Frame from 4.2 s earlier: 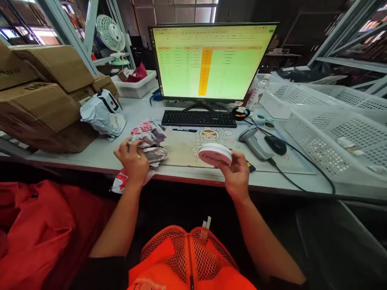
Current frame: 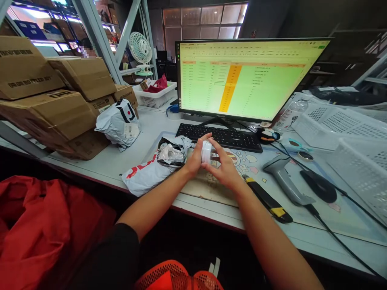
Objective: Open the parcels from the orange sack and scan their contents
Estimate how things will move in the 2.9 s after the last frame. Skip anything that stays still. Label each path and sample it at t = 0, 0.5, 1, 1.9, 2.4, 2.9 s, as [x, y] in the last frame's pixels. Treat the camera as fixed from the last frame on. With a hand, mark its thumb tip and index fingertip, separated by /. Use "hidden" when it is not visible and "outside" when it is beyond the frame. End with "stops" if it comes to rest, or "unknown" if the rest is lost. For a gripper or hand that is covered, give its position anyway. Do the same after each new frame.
round white jar: [207, 152] [221, 163] [215, 159] [219, 172] hidden hidden
left hand: [198, 136]/[211, 133] [228, 174]/[236, 156] [216, 157]/[223, 151] [220, 178]/[229, 158] [231, 178]/[233, 173] [222, 164]/[219, 169]
right hand: [203, 163]/[209, 138] [224, 145]/[205, 149] [218, 144]/[210, 141] [224, 153]/[214, 158] unknown

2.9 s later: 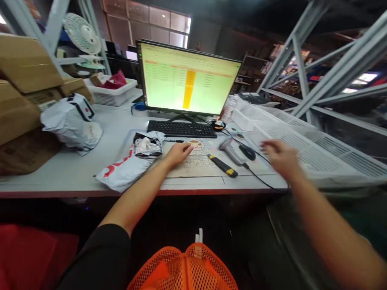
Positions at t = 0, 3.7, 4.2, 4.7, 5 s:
gray barcode scanner: [230, 151] [232, 144] [212, 149] [227, 142] [223, 140]
white mailer with black logo: [71, 122] [182, 166] stops
left hand: [193, 148]/[191, 153] [162, 168]/[164, 169] [163, 170]/[164, 172] [156, 157]/[151, 170] [156, 158]/[152, 169]
right hand: [239, 142]/[236, 140] [227, 147]/[232, 151] [219, 156]/[225, 156] [225, 147]/[230, 147] [215, 139]/[216, 134]

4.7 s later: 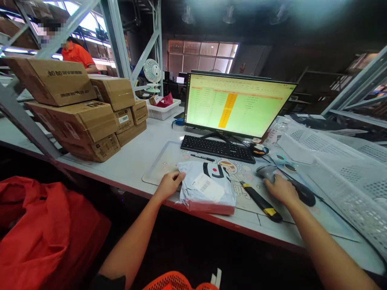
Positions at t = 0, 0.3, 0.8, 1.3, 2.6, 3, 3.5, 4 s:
gray barcode scanner: [268, 174] [262, 170] [270, 181] stops
white mailer with black logo: [207, 187] [207, 187] [206, 188] [207, 187] [195, 195] [197, 195] [197, 205] [193, 206]
black and yellow utility knife: [261, 202] [261, 202] [261, 202] [256, 195] [206, 184] [257, 193] [260, 199] [260, 199]
left hand: [185, 173]/[178, 184] [185, 173]/[179, 184] [184, 173]/[179, 184] [183, 171]/[179, 183] [185, 214]/[191, 218] [203, 201]/[200, 196] [202, 188]/[198, 194] [205, 230]/[199, 239]
right hand: [265, 178]/[271, 180] [251, 166]/[253, 161] [236, 161]/[236, 157] [238, 169]/[238, 163] [205, 178]/[204, 181] [259, 195]/[258, 188] [199, 172]/[194, 165] [184, 167]/[184, 168]

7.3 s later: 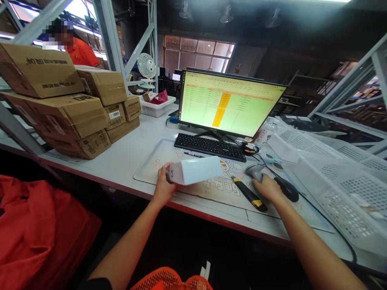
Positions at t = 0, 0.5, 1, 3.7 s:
white shrink-wrapped box: [195, 171] [194, 162] [195, 164] hidden
left hand: [183, 181]/[174, 163] [183, 176]/[173, 162] [184, 177]/[174, 162] [5, 214]/[7, 210]
right hand: [254, 178]/[259, 178] [226, 159]/[228, 151] [222, 141]/[220, 135] [186, 250]/[186, 250]

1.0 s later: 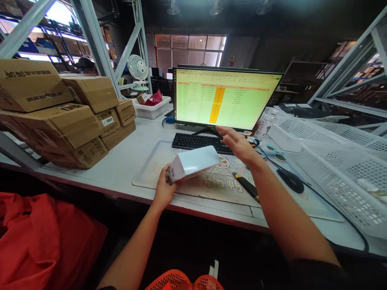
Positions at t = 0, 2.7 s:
left hand: [183, 179]/[172, 164] [1, 235]/[3, 231]
right hand: [219, 138]/[216, 131] [193, 251]/[193, 250]

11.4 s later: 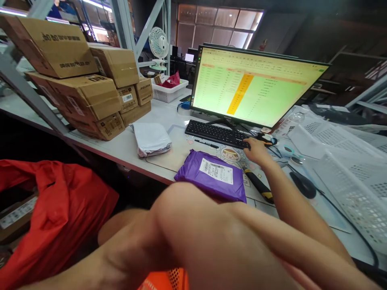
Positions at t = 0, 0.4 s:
right hand: [246, 148]/[243, 140] [255, 184]/[258, 176]

